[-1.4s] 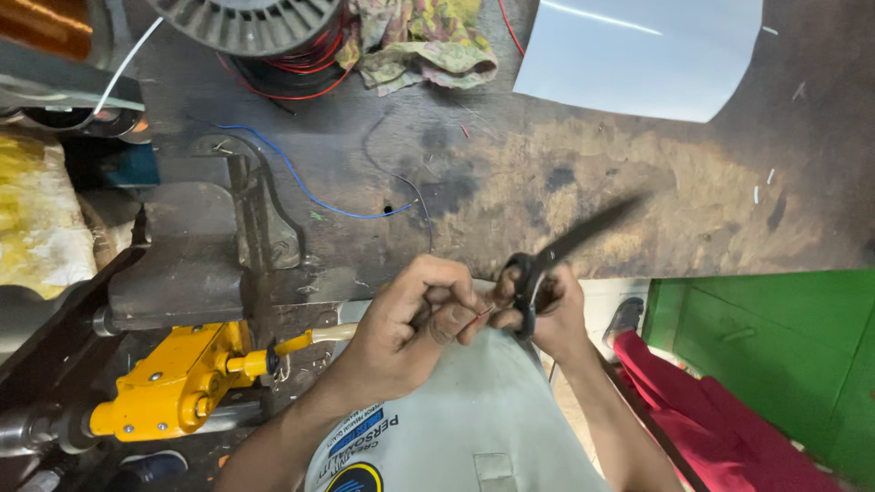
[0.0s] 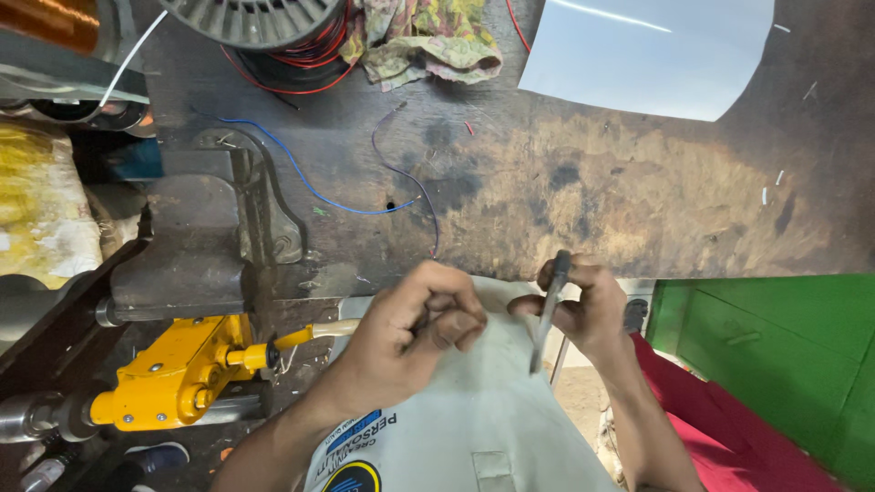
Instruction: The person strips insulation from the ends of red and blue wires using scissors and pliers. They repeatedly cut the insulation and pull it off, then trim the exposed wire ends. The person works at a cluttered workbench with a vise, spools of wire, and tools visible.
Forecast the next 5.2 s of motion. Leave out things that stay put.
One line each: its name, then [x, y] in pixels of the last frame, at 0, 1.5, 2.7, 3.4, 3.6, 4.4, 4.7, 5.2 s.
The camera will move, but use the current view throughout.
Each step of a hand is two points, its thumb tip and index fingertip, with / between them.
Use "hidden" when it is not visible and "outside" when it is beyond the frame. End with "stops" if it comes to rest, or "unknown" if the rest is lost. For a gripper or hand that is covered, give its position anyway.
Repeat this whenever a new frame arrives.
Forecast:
large black-handled scissors: [550, 303] [466, 203] stops
short blue wire: [304, 183] [304, 183] [334, 250] [362, 233] [394, 229] [406, 238] [394, 284] [396, 272]
short red wire: [458, 335] hidden [432, 155] stops
left hand: [469, 316]/[467, 305] [395, 212]/[392, 198] [441, 279]/[432, 263] [431, 291]/[437, 268] [441, 307]/[447, 289] [383, 172]/[408, 139] [374, 201]/[402, 155] [398, 214]/[422, 189]
right hand: [529, 301]/[544, 273] [499, 112]/[484, 109] [493, 273]/[513, 234] [474, 286]/[479, 274] [507, 263]/[474, 268] [437, 277]/[436, 280] [444, 283]/[440, 275] [501, 254]/[511, 209]

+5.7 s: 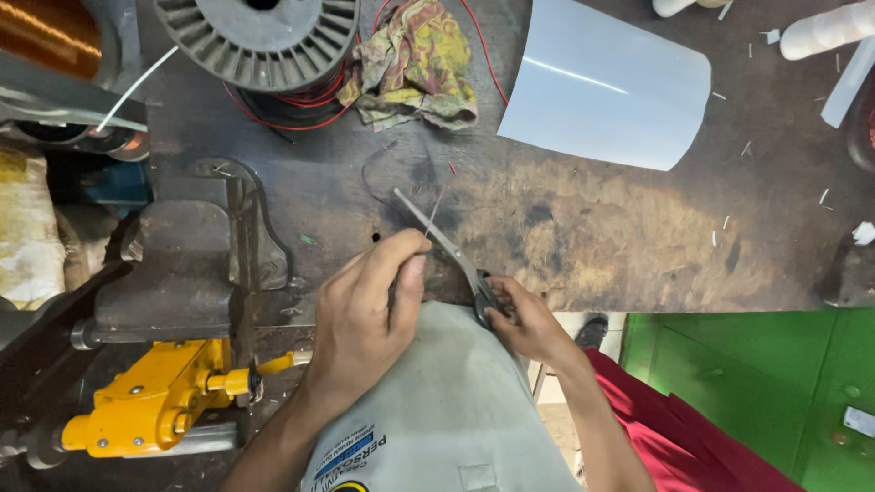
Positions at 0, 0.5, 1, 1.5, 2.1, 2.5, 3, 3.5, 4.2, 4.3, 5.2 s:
large black-handled scissors: [457, 253] [452, 259] [563, 244] [570, 242] [535, 246] [543, 242] [563, 230] [591, 236] [496, 289] [497, 291] [471, 308]
short blue wire: [403, 273] [420, 270] [404, 291] [416, 291] [416, 292] [411, 284] [412, 286] [421, 288] [407, 294] [394, 297] [359, 308]
short red wire: [437, 205] [506, 178] stops
left hand: [417, 262]/[417, 241] [436, 272]/[425, 241] [454, 288]/[452, 274] [466, 299]/[460, 285] [455, 295]/[449, 284] [447, 294]/[439, 266] [445, 290]/[442, 272] [458, 297]/[449, 265] [436, 303]/[441, 283] [436, 307]/[444, 287] [447, 347]/[422, 309]
right hand: [486, 315]/[487, 284] [494, 307]/[494, 268] [481, 308]/[502, 279] [486, 306]/[509, 282] [474, 293]/[493, 272] [472, 289]/[496, 268] [482, 285]/[508, 262] [493, 288]/[522, 264] [454, 347]/[473, 288] [453, 346]/[473, 285] [447, 346]/[475, 317]

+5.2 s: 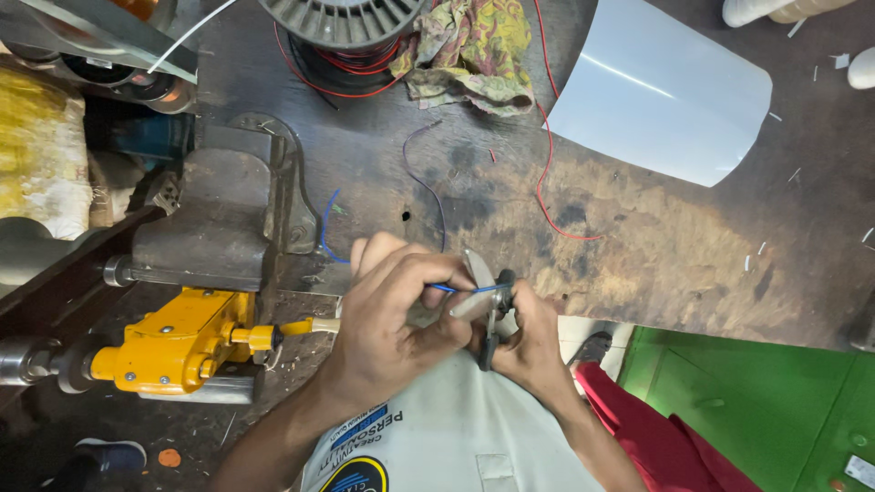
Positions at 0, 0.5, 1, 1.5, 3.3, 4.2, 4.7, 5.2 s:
large black-handled scissors: [492, 297] [530, 274] [556, 263] [557, 267] [497, 174] stops
short blue wire: [396, 277] [351, 274] [349, 283] [388, 288] hidden [166, 353] [184, 355] [193, 356]
steel open-end wrench: hidden hidden hidden hidden hidden [392, 246] [366, 261] [368, 262]
left hand: [482, 327]/[460, 286] [438, 289]/[427, 253] [446, 290]/[447, 270] [463, 298]/[455, 295] [168, 353]/[134, 335] [233, 276]/[229, 278] [253, 271]/[242, 278] [264, 275]/[249, 281]
right hand: [464, 331]/[496, 305] [476, 303]/[496, 284] [486, 295]/[511, 259] [487, 297]/[511, 267] unknown

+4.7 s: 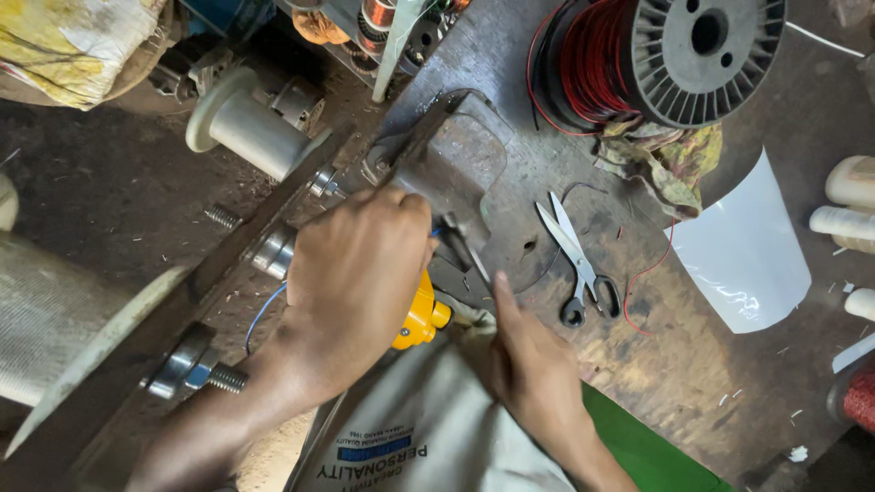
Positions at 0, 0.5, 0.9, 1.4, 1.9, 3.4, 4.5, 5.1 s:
steel open-end wrench: [485, 277] [479, 276] [537, 309] [550, 323] [549, 351] [533, 313] [488, 278] [511, 293]
right hand: [511, 348]/[520, 285] [501, 354]/[509, 294] [518, 347]/[527, 292] [526, 346]/[536, 296] [509, 360]/[519, 309] [511, 345]/[510, 294] [518, 329]/[519, 285] [517, 324]/[519, 284]

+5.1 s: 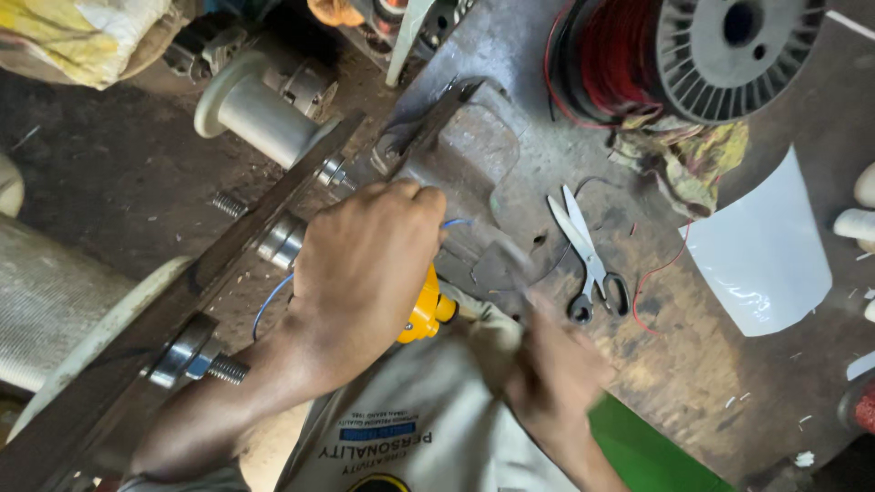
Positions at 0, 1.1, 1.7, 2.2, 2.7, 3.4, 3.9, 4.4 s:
short blue wire: [312, 262] [317, 258] [321, 262] [318, 265] [316, 257] [293, 257] [362, 251] [506, 359]
steel open-end wrench: [524, 290] [536, 298] [532, 278] [545, 286] [508, 271] hidden hidden hidden
left hand: [437, 233]/[421, 227] [426, 231]/[429, 230] [429, 225]/[434, 219] [426, 231]/[432, 217] [418, 232]/[426, 218] [448, 225]/[452, 216] [533, 301]/[551, 281] [605, 491]/outside
right hand: [527, 321]/[533, 281] [517, 318]/[524, 280] [532, 310]/[548, 280] [521, 314]/[529, 270] [503, 308]/[512, 267] outside unknown

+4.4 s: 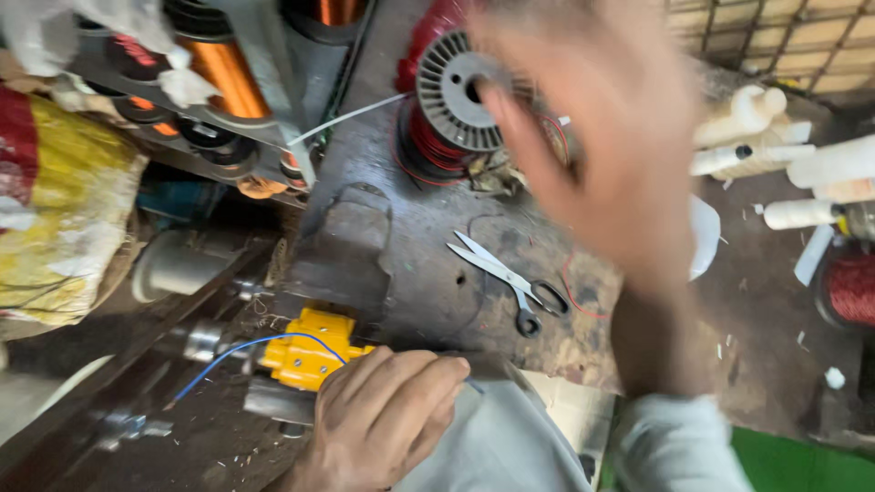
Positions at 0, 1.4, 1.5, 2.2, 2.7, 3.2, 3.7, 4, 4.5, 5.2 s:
large black-handled scissors: [514, 280] [536, 344] [545, 346] [530, 348] [536, 346] [541, 348] [544, 352] [540, 351] [541, 355] [546, 357]
short blue wire: [312, 338] [452, 312] [470, 306] [496, 293] [491, 296] [492, 296] [493, 297] [496, 295] [532, 304] [552, 318]
left hand: [450, 387]/[453, 365] [545, 301]/[535, 285] [545, 301]/[537, 284] [538, 317]/[546, 286] [535, 313]/[540, 290] [541, 315]/[539, 298] [544, 320]/[540, 307] [542, 316]/[539, 302] [549, 314]/[540, 295] [542, 331]/[541, 306]

